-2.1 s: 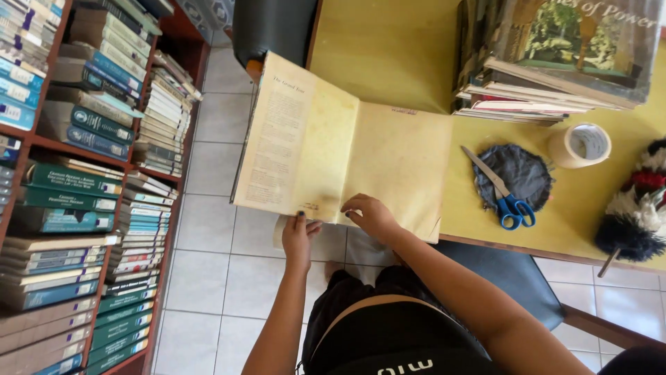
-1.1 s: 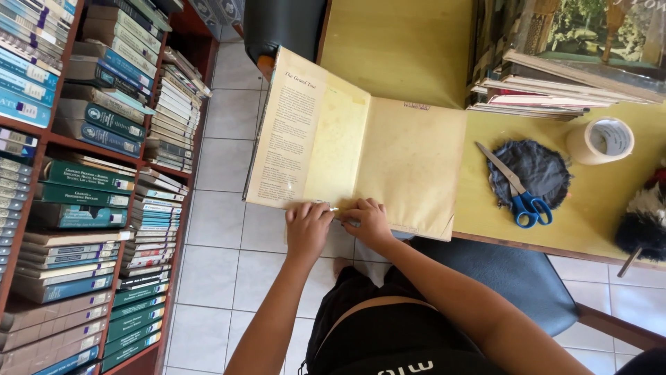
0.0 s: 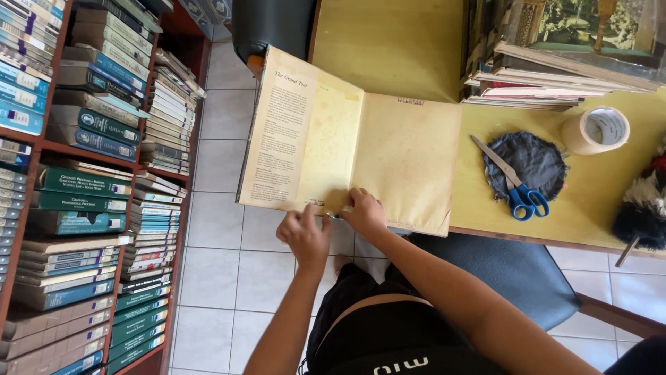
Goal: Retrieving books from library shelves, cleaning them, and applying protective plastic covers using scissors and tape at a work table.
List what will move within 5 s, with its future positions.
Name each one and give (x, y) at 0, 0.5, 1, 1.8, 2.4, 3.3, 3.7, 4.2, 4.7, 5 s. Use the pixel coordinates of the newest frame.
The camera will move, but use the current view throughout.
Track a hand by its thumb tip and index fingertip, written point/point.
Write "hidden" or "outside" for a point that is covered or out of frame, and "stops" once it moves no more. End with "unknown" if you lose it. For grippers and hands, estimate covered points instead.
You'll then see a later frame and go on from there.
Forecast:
New Techniques hardcover book: (354, 154) (356, 155) (355, 154) (400, 161) (411, 161) (404, 163) (403, 165) (402, 173) (457, 157) (451, 182)
blue-handled scissors: (515, 184) (515, 184) (515, 184) (515, 184) (515, 184) (521, 180) (583, 194) (629, 190) stops
dark gray cleaning cloth: (524, 168) (524, 168) (524, 168) (524, 168) (524, 168) (524, 168) (524, 168) (506, 162) (435, 201) (500, 102)
left hand: (321, 219)/(313, 213) (335, 218)/(334, 220) (322, 209)/(336, 223) (356, 219)/(352, 217) (403, 231)/(399, 228) (362, 227)/(371, 232) (367, 218)/(363, 221) (367, 240)/(361, 236) (401, 260)/(393, 251) (410, 262)/(401, 257)
right hand: (339, 216)/(347, 209) (341, 218)/(354, 211) (343, 217)/(353, 213) (447, 235)/(443, 226) (446, 234)/(456, 234) (517, 209)/(538, 191) (554, 225)/(582, 219) (515, 165)/(523, 145) (444, 186)/(427, 174) (517, 89)/(507, 70)

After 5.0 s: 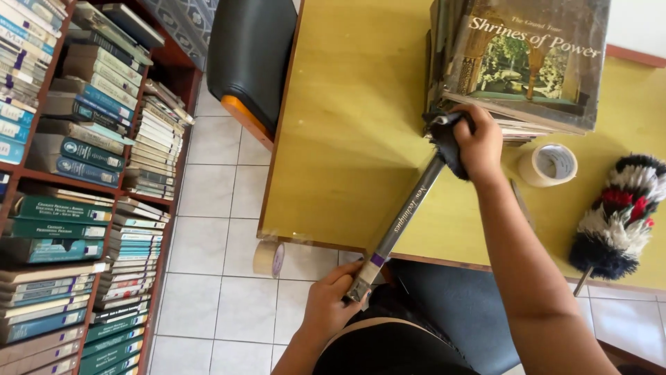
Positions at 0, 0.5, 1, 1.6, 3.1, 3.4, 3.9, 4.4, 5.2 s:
New Techniques hardcover book: (406, 214) (397, 204) (388, 194) (372, 200) (383, 225) (380, 216) (366, 209) (399, 235) (417, 235)
dark gray cleaning cloth: (447, 141) (407, 206) (391, 224) (379, 230) (372, 203) (397, 136) (377, 194) (487, 198) (343, 236)
left hand: (367, 290)/(359, 286) (361, 284)/(354, 277) (359, 279)/(361, 246) (345, 280)/(338, 263) (356, 297)/(356, 278) (350, 301)/(349, 282) (342, 291)/(344, 274) (375, 316)/(383, 302) (392, 332)/(400, 332)
right hand: (463, 129)/(454, 112) (411, 204)/(421, 184) (397, 230)/(399, 208) (389, 233)/(386, 214) (382, 223)/(368, 203) (393, 140)/(392, 129) (377, 205)/(382, 176) (471, 193)/(461, 184) (339, 277)/(324, 253)

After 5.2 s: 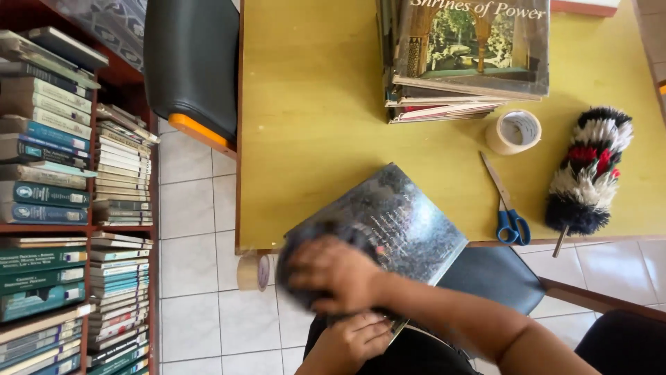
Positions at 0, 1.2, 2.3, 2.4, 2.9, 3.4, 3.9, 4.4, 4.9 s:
New Techniques hardcover book: (393, 234) (370, 241) (371, 250) (369, 250) (325, 210) (332, 214) (427, 189) (342, 241) (372, 197)
dark gray cleaning cloth: (317, 250) (437, 283) (456, 246) (461, 234) (400, 186) (415, 176) (366, 231) (403, 215) (434, 169)
left hand: (382, 338)/(390, 337) (375, 332)/(377, 331) (332, 333)/(329, 319) (328, 329)/(324, 318) (264, 272)/(256, 253) (282, 255)/(273, 239) (320, 251)/(313, 223) (325, 263)/(320, 241) (338, 238)/(321, 229)
right hand: (322, 291)/(303, 269) (451, 292)/(443, 274) (480, 223)/(461, 220) (483, 219)/(462, 206) (411, 157)/(395, 153) (432, 153)/(410, 149) (348, 258)/(320, 248) (356, 251)/(346, 254) (454, 168)/(446, 152)

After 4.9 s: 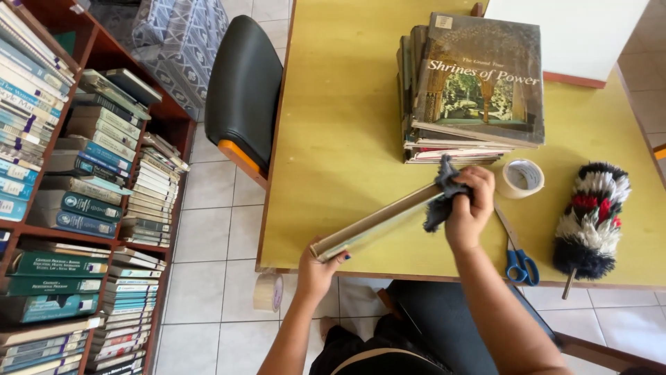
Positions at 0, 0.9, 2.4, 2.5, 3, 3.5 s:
New Techniques hardcover book: (387, 221) (344, 232) (260, 244) (270, 241) (246, 249) (127, 346)
dark gray cleaning cloth: (443, 195) (407, 239) (370, 237) (399, 218) (399, 184) (339, 233)
left hand: (354, 255)/(339, 246) (314, 261)/(307, 248) (255, 298)/(251, 265) (250, 304)/(250, 265) (223, 318)/(212, 312) outside
right hand: (460, 195)/(454, 180) (415, 227)/(412, 213) (382, 218)/(380, 218) (396, 196)/(396, 177) (400, 157)/(403, 140) (231, 268)/(224, 244)

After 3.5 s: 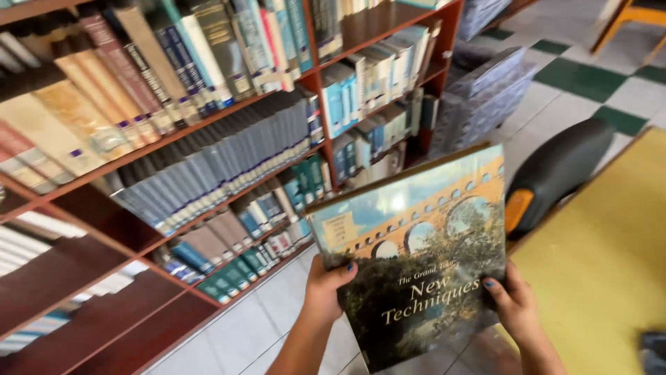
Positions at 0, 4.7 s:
New Techniques hardcover book: (416, 260) outside
left hand: (359, 264)/(359, 237) (351, 4)/outside
right hand: (491, 281)/(494, 260) (368, 1)/outside

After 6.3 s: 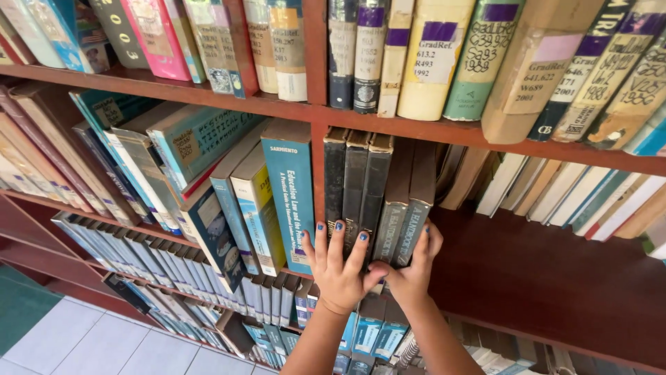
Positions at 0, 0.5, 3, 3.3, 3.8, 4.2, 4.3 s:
New Techniques hardcover book: (375, 203) (386, 221) hidden hidden hidden hidden hidden
pair of gray-spined handbooks: (406, 210) (417, 236) hidden hidden hidden hidden hidden
left hand: (388, 275)/(364, 235) (233, 312)/(228, 296) unknown
right hand: (374, 267)/(428, 230) (448, 293)/(443, 289) unknown

